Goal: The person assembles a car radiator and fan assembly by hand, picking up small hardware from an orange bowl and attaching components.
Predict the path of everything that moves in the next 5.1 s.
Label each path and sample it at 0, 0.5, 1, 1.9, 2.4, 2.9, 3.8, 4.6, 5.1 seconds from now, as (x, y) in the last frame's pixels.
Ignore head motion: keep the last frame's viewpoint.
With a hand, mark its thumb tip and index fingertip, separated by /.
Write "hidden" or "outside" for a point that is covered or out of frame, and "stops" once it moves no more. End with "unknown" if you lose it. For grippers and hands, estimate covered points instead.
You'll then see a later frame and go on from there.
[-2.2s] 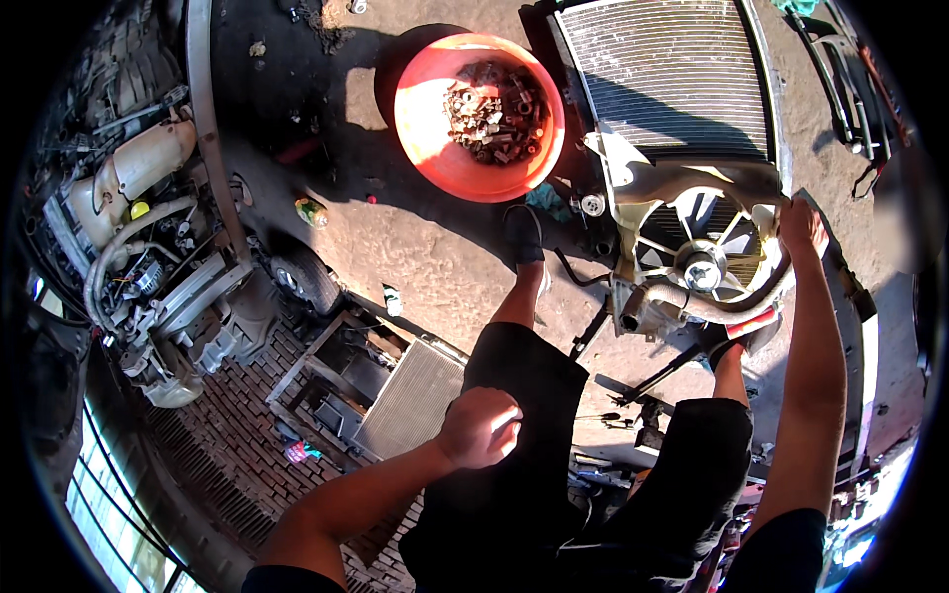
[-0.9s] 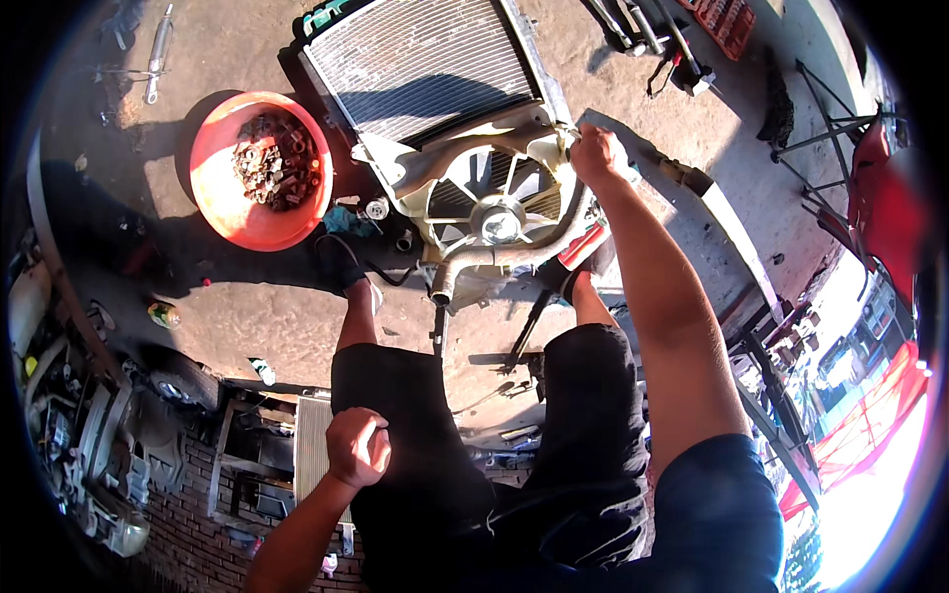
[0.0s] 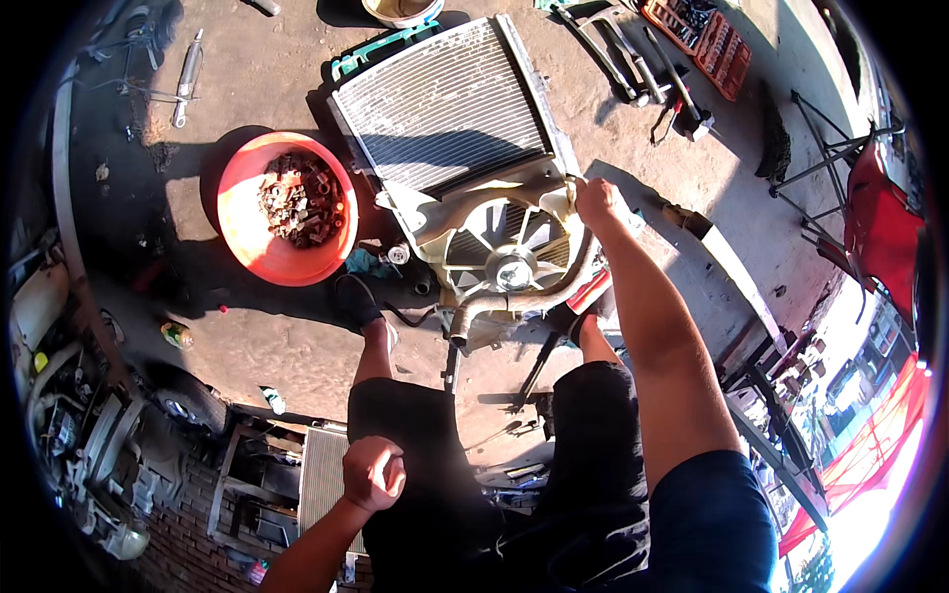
small dark bolt: (574, 181) (557, 181) (575, 182) (555, 183) (565, 181) (559, 179) (555, 180) hidden hidden
left hand: (396, 461)/(397, 455) (393, 462)/(394, 455) (391, 460)/(392, 454) (389, 461)/(391, 454) (391, 459)/(393, 452) (391, 459)/(393, 452) (389, 462)/(390, 455) (461, 408)/(457, 379) (549, 223)/(548, 222)
right hand: (570, 182)/(580, 189) (561, 186)/(574, 186) (562, 188)/(571, 186) (562, 191)/(564, 191) (557, 190)/(563, 193) (558, 189)/(566, 185) (562, 184)/(570, 182) (558, 309)/(572, 272) (710, 373)/(701, 326)

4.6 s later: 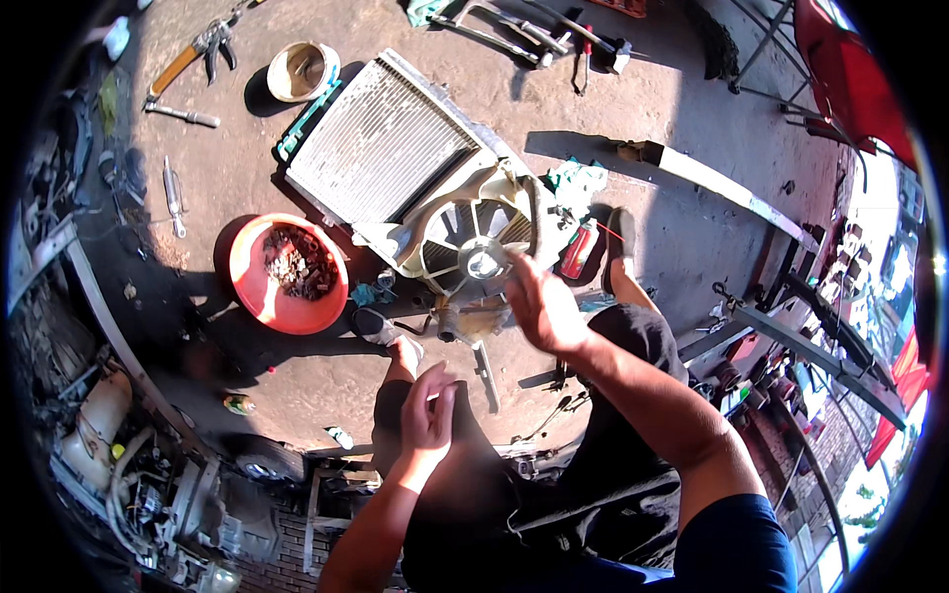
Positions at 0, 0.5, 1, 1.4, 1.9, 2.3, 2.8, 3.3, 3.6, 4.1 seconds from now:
small dark bolt: hidden hidden (472, 179) (488, 172) (488, 177) (494, 179) (463, 177) (489, 182) (481, 178) (474, 176)
left hand: (447, 389)/(441, 366) (505, 207)/(505, 206) (471, 187)/(467, 181) (487, 189)/(480, 172) (481, 178)/(482, 189) (488, 183)/(474, 180) (457, 172)/(450, 185) (485, 175)/(469, 175) (482, 174)/(466, 179) (479, 178)/(465, 183)
right hand: (511, 283)/(514, 247) (663, 304)/(637, 259) (763, 245)/(731, 191) (780, 222)/(746, 176) (739, 217)/(715, 183) (646, 217)/(631, 206) (620, 225)/(610, 218) (632, 229)/(618, 223) (628, 229)/(609, 220) (624, 231)/(605, 219)

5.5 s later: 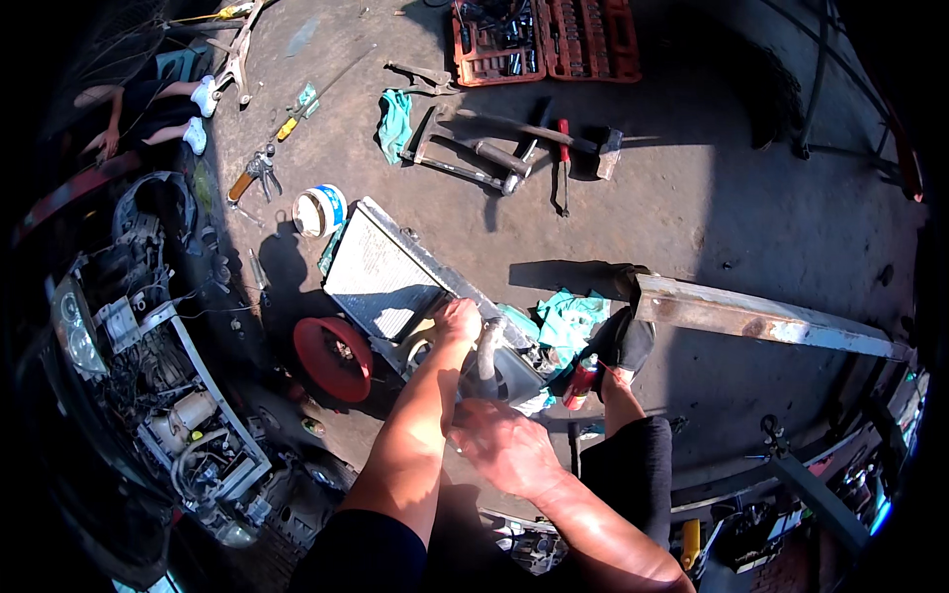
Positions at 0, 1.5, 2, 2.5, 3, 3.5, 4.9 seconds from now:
left hand: (469, 315)/(468, 316) (473, 316)/(472, 319) (470, 310)/(464, 309) (472, 308)/(462, 303) (474, 309)/(464, 315) (462, 306)/(454, 311) (442, 331)/(434, 321)
right hand: (460, 435)/(474, 404) (462, 436)/(476, 405) (458, 432)/(471, 399) (456, 428)/(471, 396) (452, 429)/(467, 400) (445, 431)/(462, 403) (444, 425)/(454, 416)

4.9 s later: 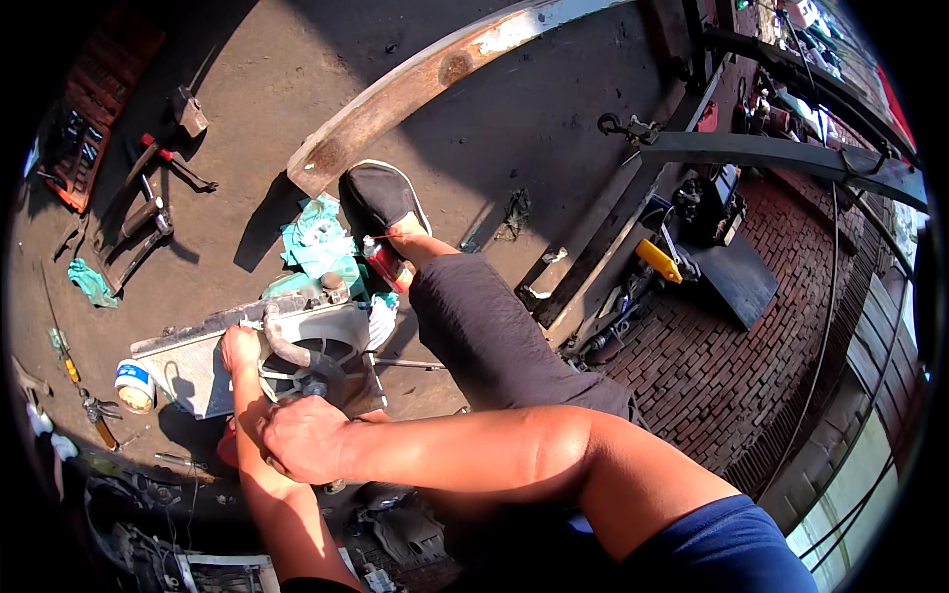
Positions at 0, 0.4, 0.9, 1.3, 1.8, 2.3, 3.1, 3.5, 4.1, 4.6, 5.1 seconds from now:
small dark bolt: hidden hidden hidden hidden hidden hidden hidden (331, 465) (334, 504) hidden hidden
left hand: (256, 360)/(247, 359) (257, 357)/(246, 356) (252, 349)/(241, 347) (248, 331)/(236, 329) (253, 318)/(254, 324) (258, 319)/(249, 321) (254, 353)/(267, 348) (332, 468)/(338, 464) (333, 508)/(337, 503) (306, 489)/(307, 484) (300, 492)/(301, 490)
right hand: (280, 456)/(283, 438) (284, 453)/(294, 440) (283, 457)/(285, 430) (285, 458)/(286, 431) (292, 449)/(286, 416) (301, 446)/(293, 415) (288, 434)/(276, 404) (331, 469)/(331, 460) (330, 504)/(334, 500) (286, 439)/(279, 423) (291, 420)/(284, 413)

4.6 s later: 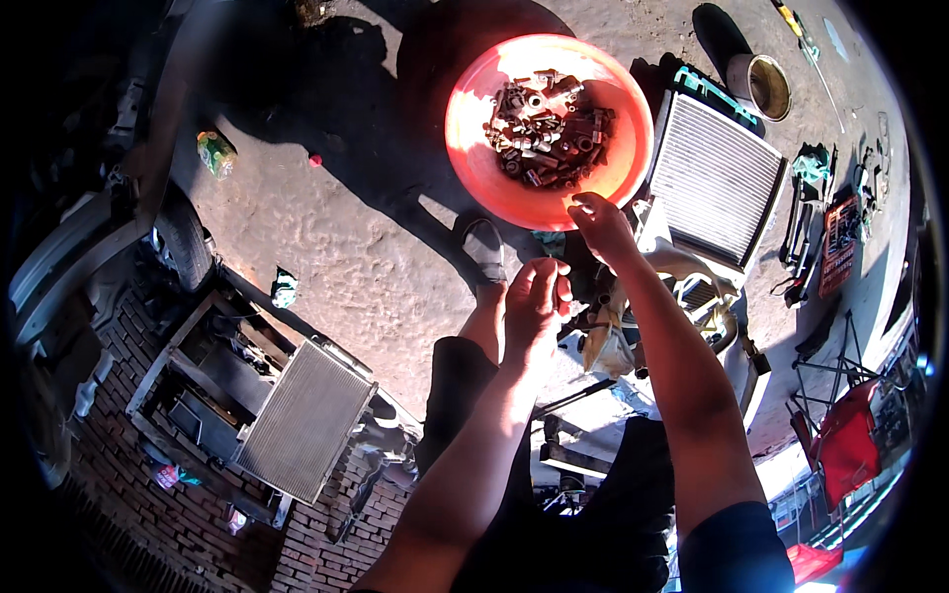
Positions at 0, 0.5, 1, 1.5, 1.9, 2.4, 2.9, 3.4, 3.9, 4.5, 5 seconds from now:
small dark bolt: hidden hidden hidden hidden hidden (601, 264) (630, 284) (625, 280) (613, 260) (560, 246) (567, 240)
silver metal socket: hidden hidden hidden hidden hidden (584, 288) (607, 308) (606, 294) (606, 280) (550, 272) (555, 270)
small metal nut: hidden hidden hidden hidden (560, 82) (622, 261) (636, 281) (630, 278) (610, 260) hidden hidden
left hand: (551, 259)/(565, 270) (555, 247)/(571, 260) (560, 245)/(576, 254) (581, 237)/(597, 251) (531, 227)/(550, 233) (612, 269)/(614, 268) (638, 298)/(638, 288) (634, 284)/(634, 273) (624, 274)/(614, 244) (572, 252)/(572, 248) (576, 249)/(576, 244)
right hand: (571, 210)/(577, 199) (537, 197)/(543, 184) (554, 138)/(560, 127) (556, 83)/(565, 82) (545, 85)/(557, 82) (628, 266)/(627, 254) (643, 286)/(641, 279) (637, 283)/(631, 275) (626, 272)/(615, 257) (560, 221)/(550, 208) (566, 194)/(577, 175)

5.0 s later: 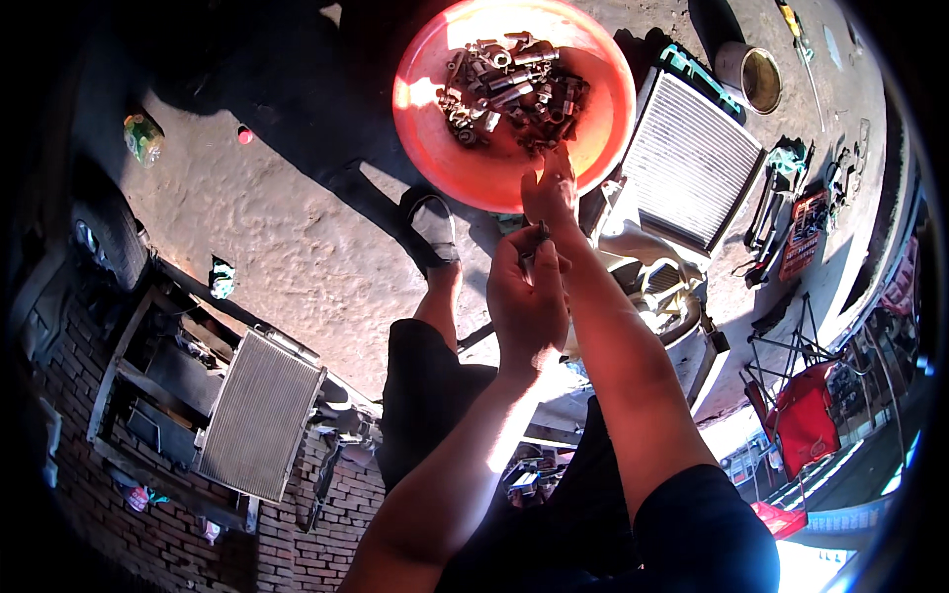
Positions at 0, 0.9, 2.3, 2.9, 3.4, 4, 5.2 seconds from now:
small dark bolt: (541, 233) hidden (563, 234) (552, 227) (556, 229) stops
silver metal socket: (526, 268) hidden (538, 269) (530, 269) (530, 269) (545, 268) (537, 274)
left hand: (553, 245)/(551, 237) (558, 227)/(547, 214) (569, 250)/(559, 235) (565, 244)/(552, 233) (565, 242)/(550, 231) (582, 246)/(568, 233) (573, 241)/(562, 228)
right hand: (531, 168)/(543, 148) (617, 277)/(616, 260) (548, 180)/(552, 162) (483, 162)/(483, 148) (517, 133)/(537, 118) (497, 184)/(504, 166) (487, 142)/(483, 109)

